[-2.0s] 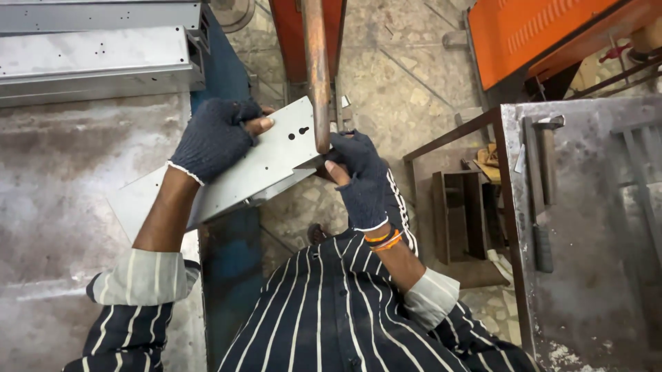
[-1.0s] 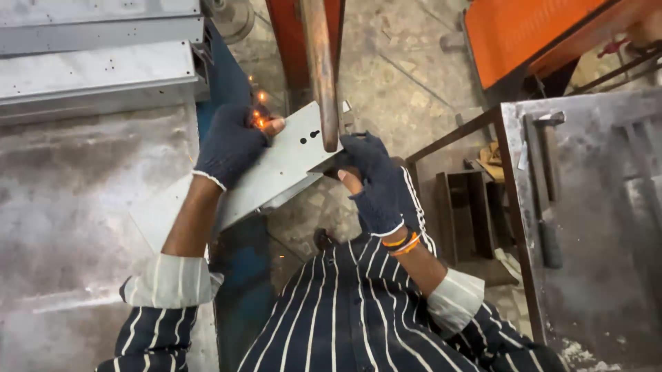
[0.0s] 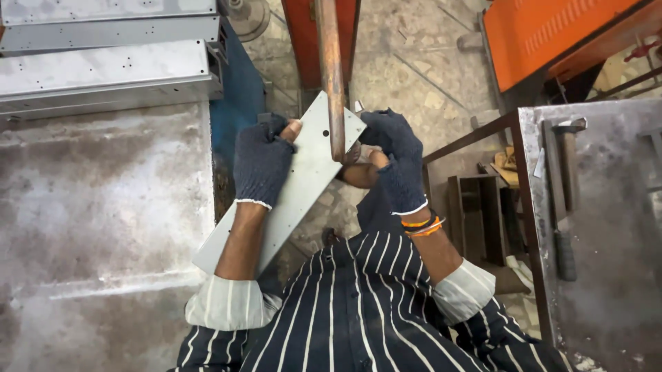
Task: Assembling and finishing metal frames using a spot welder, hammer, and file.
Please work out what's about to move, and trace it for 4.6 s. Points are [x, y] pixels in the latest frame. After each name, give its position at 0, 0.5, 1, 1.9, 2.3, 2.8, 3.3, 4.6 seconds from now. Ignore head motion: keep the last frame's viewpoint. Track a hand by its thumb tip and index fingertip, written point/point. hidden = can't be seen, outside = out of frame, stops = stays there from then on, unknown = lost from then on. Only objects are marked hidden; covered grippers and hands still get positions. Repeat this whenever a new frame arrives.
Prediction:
grey sheet-metal frame: [288, 192] [289, 191] [301, 242] [396, 260] [497, 308] [628, 334] outside outside
left hand: [297, 124]/[292, 131] [298, 120]/[290, 138] [326, 188]/[317, 203] [511, 274]/[480, 271] [575, 240]/[568, 201] [600, 181]/[598, 168] [580, 192]/[576, 185] [550, 178]/[537, 178]
right hand: [373, 156]/[367, 118] [375, 154]/[374, 119] [371, 206]/[376, 169] [455, 327]/[484, 320] [554, 362]/[588, 370] outside outside outside

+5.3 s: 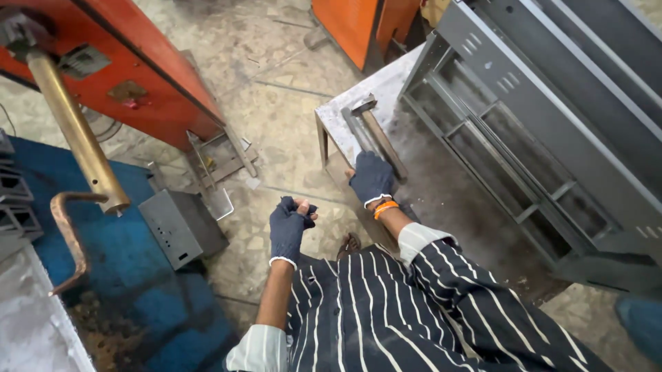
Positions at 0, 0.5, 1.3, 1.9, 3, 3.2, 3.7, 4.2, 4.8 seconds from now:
grey sheet-metal frame: [553, 160] [553, 160] [553, 160] [553, 160] [517, 153] [519, 150] [520, 135] stops
wooden-handled hammer: [379, 134] [379, 134] [375, 127] [343, 127] [351, 6] outside [357, 7] [391, 34] [388, 29]
long flat file with black handle: [374, 168] [380, 172] [387, 168] [393, 156] [382, 136] stops
left hand: [305, 202]/[306, 205] [316, 198]/[317, 202] [323, 190]/[324, 194] [356, 134]/[350, 134] [375, 84]/[371, 57] [369, 77]/[370, 49] [366, 89]/[367, 60] [392, 118]/[384, 85] [392, 106]/[378, 82]
right hand: [346, 173]/[360, 164] [353, 168]/[360, 170] [382, 147]/[392, 145] [402, 144]/[403, 143] [437, 57]/[451, 48] [436, 59]/[450, 48] [431, 65]/[444, 48] [432, 65]/[449, 46] [442, 65]/[454, 56]

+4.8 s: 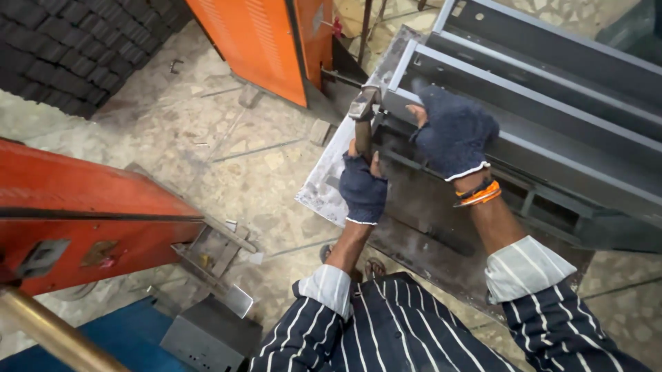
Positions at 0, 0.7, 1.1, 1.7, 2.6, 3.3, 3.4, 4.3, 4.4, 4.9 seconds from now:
wooden-handled hammer: [363, 132] [351, 126] [342, 126] [345, 136] [339, 130] [322, 148] [320, 167] [342, 206] [345, 208] [346, 188]
long flat file with black handle: [414, 223] [414, 223] [414, 223] [414, 223] [414, 223] [414, 223] [414, 223] [390, 206] [389, 205] [416, 195]
left hand: [375, 156]/[354, 139] [358, 139]/[356, 129] [355, 144]/[354, 136] [354, 147]/[354, 138] [350, 146]/[346, 138] [338, 155]/[335, 148] [333, 175]/[327, 172] [347, 201]/[343, 209] [351, 201]/[343, 211] [360, 223]/[358, 223]
right hand: [411, 109]/[419, 96] [411, 111]/[422, 99] [410, 109]/[427, 108] [404, 112]/[419, 107] [407, 108]/[422, 106] [409, 103]/[424, 98] [411, 100]/[427, 95] [390, 208]/[400, 200] [406, 213]/[425, 204] [439, 211]/[444, 216]

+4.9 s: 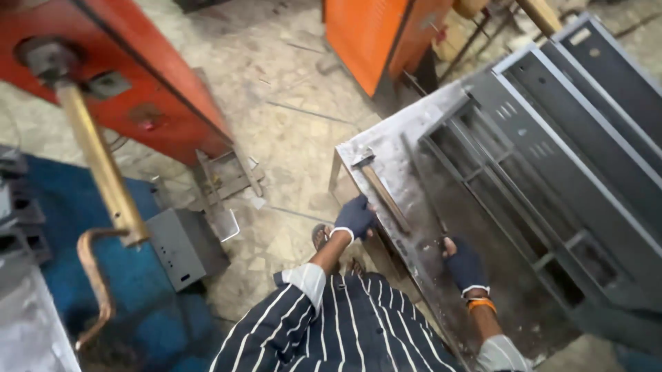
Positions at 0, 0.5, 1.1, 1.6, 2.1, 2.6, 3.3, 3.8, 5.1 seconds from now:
long flat file with black handle: [434, 212] [380, 196] [133, 308] [74, 295] [96, 284] [48, 307] [99, 285] [91, 290] [118, 272]
left hand: [373, 210]/[371, 210] [298, 233]/[301, 236] [7, 300]/[22, 284] outside/[7, 285] [41, 267]/[59, 274] [23, 290]/[38, 294] [35, 293]/[46, 301] [12, 236]/[28, 245] [70, 272]/[80, 275]
right hand: [446, 239]/[447, 246] [375, 206]/[375, 186] [228, 316]/[209, 285] [123, 318]/[118, 287] [145, 319]/[137, 289] [121, 298]/[105, 274] [141, 275]/[134, 244] [112, 344]/[117, 308] [145, 279]/[125, 264]

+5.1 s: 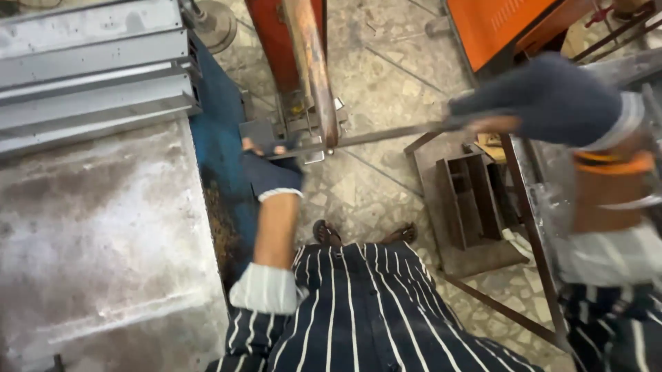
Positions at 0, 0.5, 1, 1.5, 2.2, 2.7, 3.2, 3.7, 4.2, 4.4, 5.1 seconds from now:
long flat file with black handle: [372, 137] [360, 106] [349, 118] [381, 158] [328, 168] [387, 188] [319, 156] [314, 150] [306, 138] [341, 176] [307, 167]
left hand: [242, 142]/[252, 148] [261, 184]/[279, 192] [267, 198]/[287, 205] [257, 182]/[265, 182] [237, 165]/[227, 168] [274, 126]/[280, 131] [225, 76]/[209, 76] [268, 30]/[256, 22] [250, 15]/[238, 19] [272, 81]/[253, 73] [216, 106]/[201, 98]

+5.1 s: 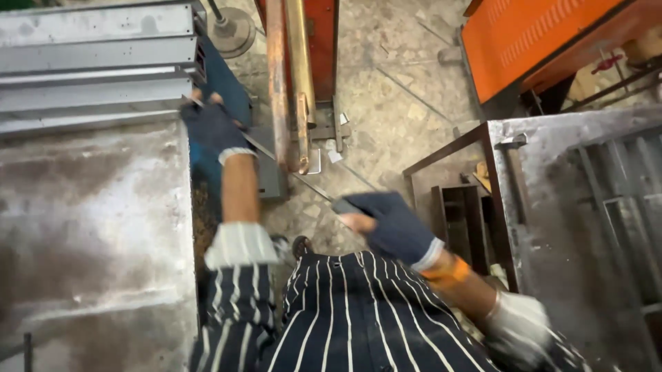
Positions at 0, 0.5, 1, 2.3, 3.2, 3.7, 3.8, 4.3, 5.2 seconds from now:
long flat file with black handle: [288, 170] [274, 165] [342, 201] [341, 167] [302, 181] [287, 181] [339, 173] [326, 165] [257, 170]
left hand: [213, 104]/[199, 95] [202, 85]/[187, 82] [268, 106]/[261, 117] [221, 163]/[236, 149] [179, 160]/[197, 151] [169, 155]/[186, 161] [221, 148]/[207, 138] [204, 152]/[212, 157] [133, 163]/[157, 164]
right hand: [347, 218]/[341, 205] [325, 225]/[323, 208] [389, 264]/[389, 235] [438, 176]/[444, 154] [394, 197]/[400, 182] [385, 200]/[390, 185] [445, 186]/[449, 180] [426, 168]/[433, 158] [361, 173]/[369, 163]

